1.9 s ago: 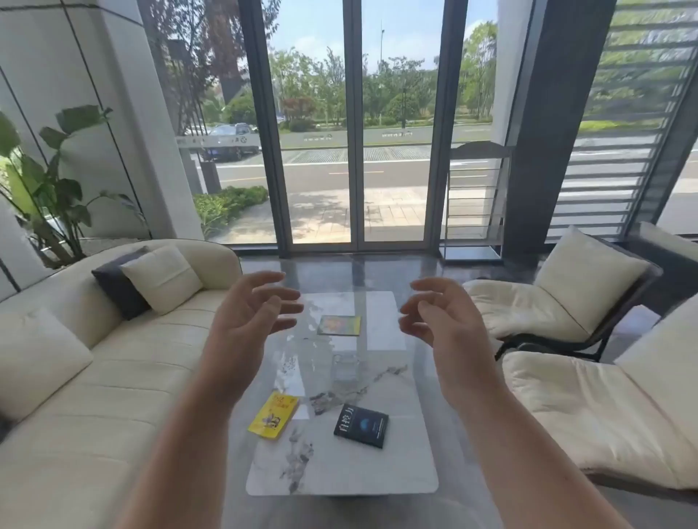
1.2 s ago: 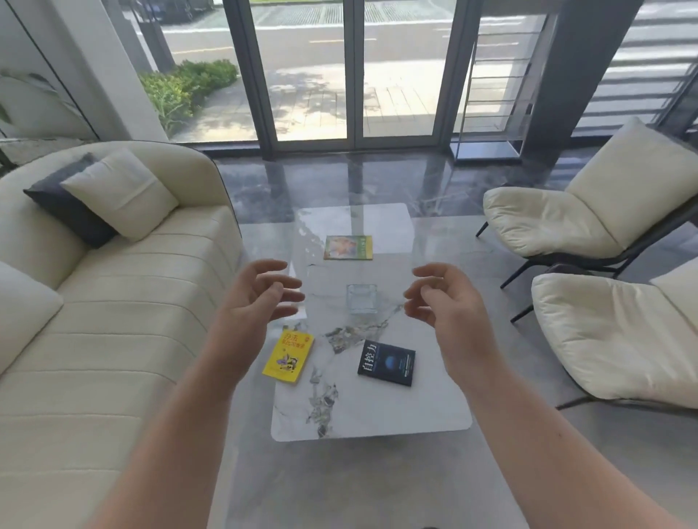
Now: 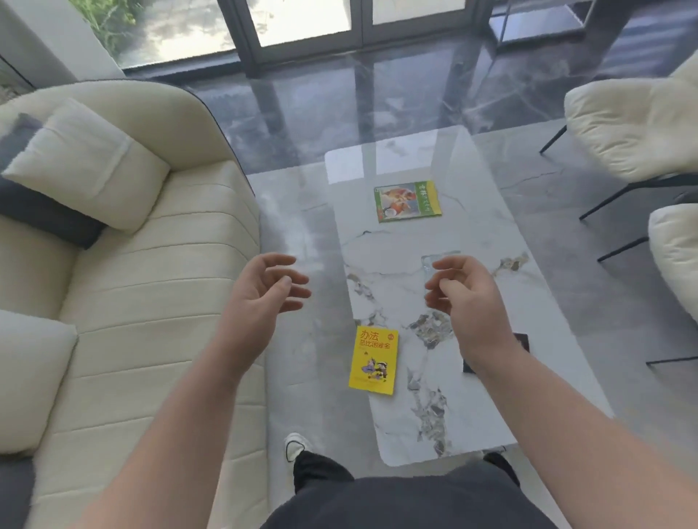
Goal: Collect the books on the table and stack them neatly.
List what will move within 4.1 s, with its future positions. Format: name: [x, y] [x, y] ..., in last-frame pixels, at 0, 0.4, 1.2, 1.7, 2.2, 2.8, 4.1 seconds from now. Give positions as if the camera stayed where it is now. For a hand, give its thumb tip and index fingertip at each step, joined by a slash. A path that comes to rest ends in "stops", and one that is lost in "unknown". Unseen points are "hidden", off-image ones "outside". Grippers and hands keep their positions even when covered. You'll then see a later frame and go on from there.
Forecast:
green magazine with yellow top band: [407, 201] [407, 201] [407, 201] [407, 201] [401, 202] [376, 256] [406, 252]
small yellow book: [374, 359] [374, 359] [374, 359] [374, 359] [374, 359] [374, 359] [398, 323]
left hand: [282, 280]/[295, 264] [194, 227]/[211, 215] [327, 123]/[339, 119] [375, 174]/[387, 175] [383, 187]/[386, 189] [354, 237]/[355, 238] [385, 322]/[390, 325]
right hand: [447, 287]/[436, 269] [356, 265]/[344, 244] [394, 191]/[393, 174] [392, 218]/[394, 210] [390, 217]/[391, 215] [364, 279]/[366, 279] [377, 337]/[386, 342]

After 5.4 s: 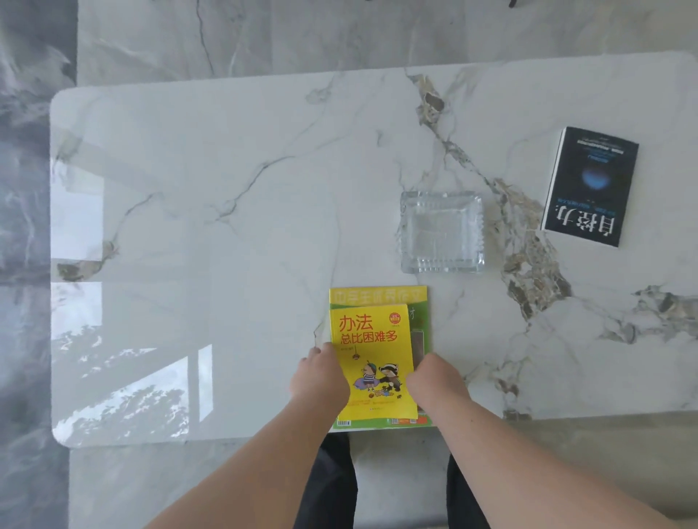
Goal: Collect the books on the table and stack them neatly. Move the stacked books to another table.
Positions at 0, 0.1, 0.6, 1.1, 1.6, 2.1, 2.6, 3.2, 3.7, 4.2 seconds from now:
green magazine with yellow top band: [384, 298] [384, 298] [384, 298] [384, 298] [384, 298] [384, 298] [384, 298] [380, 294] hidden [349, 334]
small yellow book: [373, 361] [396, 359] outside outside outside outside hidden hidden [386, 314] [340, 339]
black book with blue circle: [591, 187] [591, 187] [591, 187] [590, 193] [596, 279] [390, 406] [373, 363] [361, 368] [373, 419] [340, 349]
left hand: [328, 375]/[330, 353] [332, 364]/[330, 345] [575, 274]/[597, 269] [582, 205]/[568, 185] [564, 218]/[587, 185] [365, 365]/[372, 365] [345, 361]/[333, 352] [330, 371]/[330, 360] unknown
right hand: [421, 378]/[419, 375] [429, 358]/[427, 357] [657, 295]/[651, 298] [635, 218]/[619, 219] [667, 279]/[660, 265] [461, 351]/[433, 371] [400, 359]/[409, 357] [406, 387]/[407, 365] unknown

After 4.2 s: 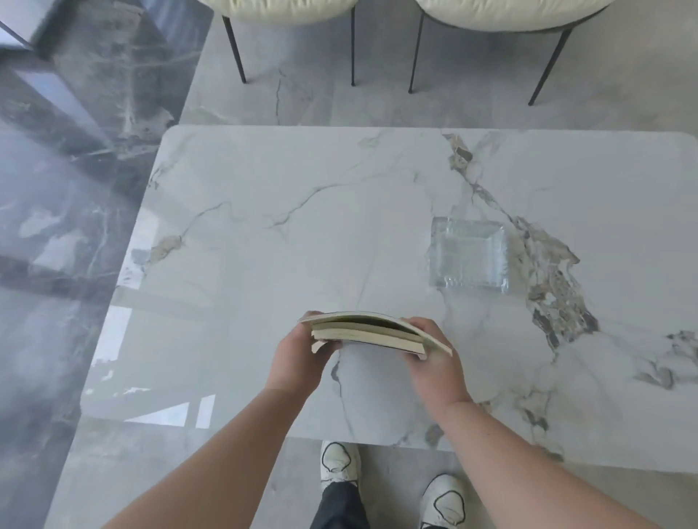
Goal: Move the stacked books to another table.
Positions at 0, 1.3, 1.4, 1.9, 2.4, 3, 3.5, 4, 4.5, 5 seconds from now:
green magazine with yellow top band: [378, 321] hidden hidden hidden hidden hidden hidden hidden outside outside
small yellow book: [369, 328] hidden hidden hidden hidden hidden hidden hidden outside outside
black book with blue circle: [368, 340] hidden hidden hidden hidden hidden hidden hidden outside outside

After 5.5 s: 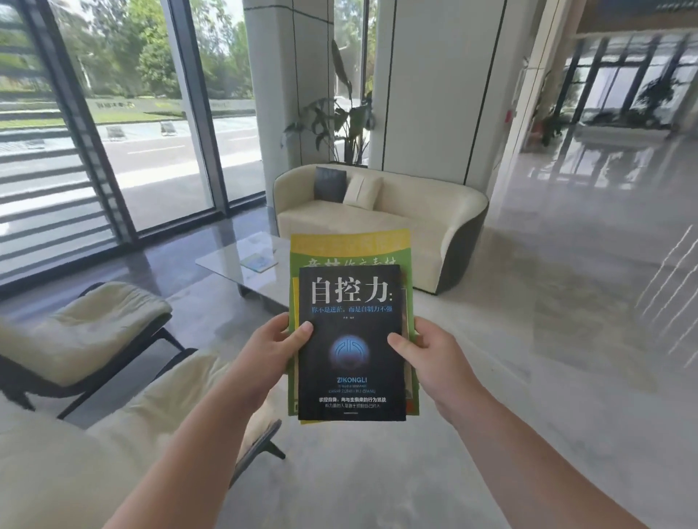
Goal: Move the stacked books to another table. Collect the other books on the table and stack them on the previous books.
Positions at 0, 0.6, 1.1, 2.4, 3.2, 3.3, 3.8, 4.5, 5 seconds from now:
green magazine with yellow top band: [350, 251] [283, 193] [232, 186] [274, 229] [283, 278] stops
small yellow book: [296, 308] [268, 217] [229, 201] hidden [266, 274] [267, 273] hidden hidden hidden
black book with blue circle: [351, 344] [298, 226] [253, 208] [259, 233] [270, 283] stops
large blue brochure: [326, 279] [326, 279] [326, 279] [326, 279] [326, 279] [326, 279] [324, 283] [319, 286] [307, 291]
left hand: [310, 320]/[317, 315] [276, 220]/[278, 219] [239, 202]/[238, 204] [252, 227]/[254, 230] [266, 276]/[264, 276] [266, 276]/[263, 276] [300, 268]/[302, 270] [308, 269]/[314, 269] [311, 274]/[312, 275]
right hand: [392, 333]/[385, 324] [316, 217]/[311, 214] [265, 199]/[261, 198] [265, 230]/[266, 231] [277, 281]/[279, 284] [278, 280]/[281, 284] [323, 282]/[329, 284] [327, 284]/[325, 282] [331, 275]/[323, 276]

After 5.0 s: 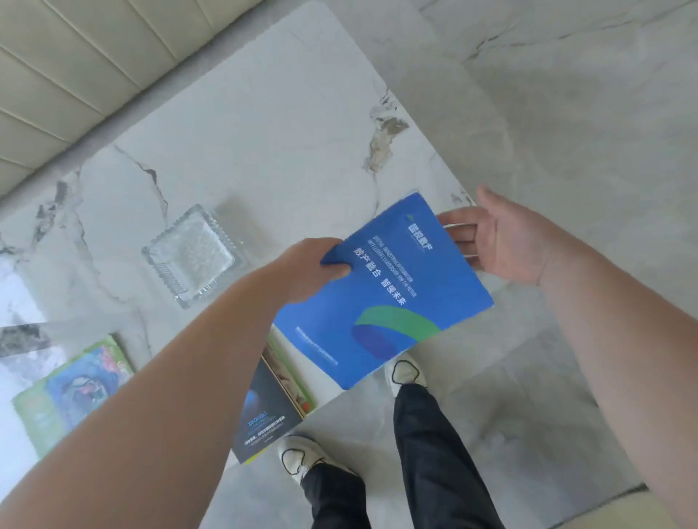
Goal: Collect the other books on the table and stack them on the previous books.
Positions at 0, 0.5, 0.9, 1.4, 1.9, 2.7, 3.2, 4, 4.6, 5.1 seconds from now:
green magazine with yellow top band: [289, 376] [289, 376] [289, 376] [289, 376] [289, 376] [289, 376] [289, 376] [289, 376] [289, 376] [174, 353]
black book with blue circle: [260, 409] [260, 409] [260, 409] [260, 409] [260, 409] [260, 409] [260, 409] [260, 409] [260, 409] [244, 392]
large blue brochure: [382, 292] [368, 293] [361, 281] [331, 216] stops
green magazine with blue floral picture: [74, 396] [74, 396] [74, 396] [74, 396] [63, 414] [58, 417] [215, 287] [364, 283] stops
left hand: [346, 263]/[350, 260] [327, 307]/[328, 298] [314, 324]/[307, 311] [127, 393]/[130, 373] outside/[5, 474] outside [187, 337]/[176, 313] [317, 302]/[312, 297] [243, 355]/[242, 340] [209, 408]/[198, 411]
right hand: [467, 190]/[432, 226] [423, 305]/[419, 302] [406, 283]/[417, 264] [232, 319]/[228, 305] [94, 419]/[98, 403] [52, 427]/[40, 436] [250, 332]/[242, 326] [412, 287]/[421, 283] [323, 319]/[313, 316] [255, 377]/[276, 354]

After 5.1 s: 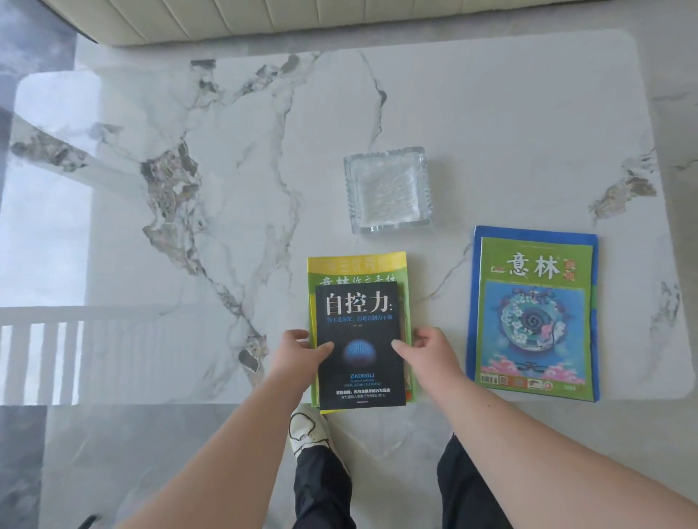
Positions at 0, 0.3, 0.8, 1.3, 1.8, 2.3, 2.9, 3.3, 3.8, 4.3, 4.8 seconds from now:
green magazine with yellow top band: [359, 272] [376, 270] [555, 254] [542, 258] [554, 248] [580, 228] [585, 219] [579, 223] [603, 174] [596, 186] outside
small yellow book: hidden hidden hidden hidden [507, 284] [595, 238] [588, 231] [579, 232] [605, 188] [596, 197] hidden
black book with blue circle: [360, 345] [369, 347] [550, 336] [542, 334] [549, 324] [584, 251] [580, 248] [570, 249] [580, 232] [577, 235] outside
large blue brochure: [534, 235] [534, 235] [534, 235] [534, 235] [544, 223] [576, 214] [578, 198] [571, 201] [605, 134] [592, 149] outside
green magazine with blue floral picture: [534, 319] [534, 319] hidden hidden hidden [600, 218] [603, 206] [595, 209] [521, 165] [512, 174] outside
left hand: [329, 340]/[311, 335] [336, 345]/[337, 332] [516, 320]/[515, 318] [514, 316]/[486, 309] [539, 315]/[511, 300] [551, 244]/[549, 237] [549, 238]/[557, 224] [530, 241]/[528, 227] [532, 233]/[534, 217] [531, 236]/[530, 224] outside
right hand: [393, 339]/[412, 329] [402, 348]/[404, 339] [593, 333]/[597, 328] [578, 334]/[597, 325] [587, 333]/[587, 309] [622, 264]/[624, 255] [613, 262]/[613, 251] [606, 260]/[613, 249] [617, 254]/[618, 231] [617, 251]/[617, 230] outside

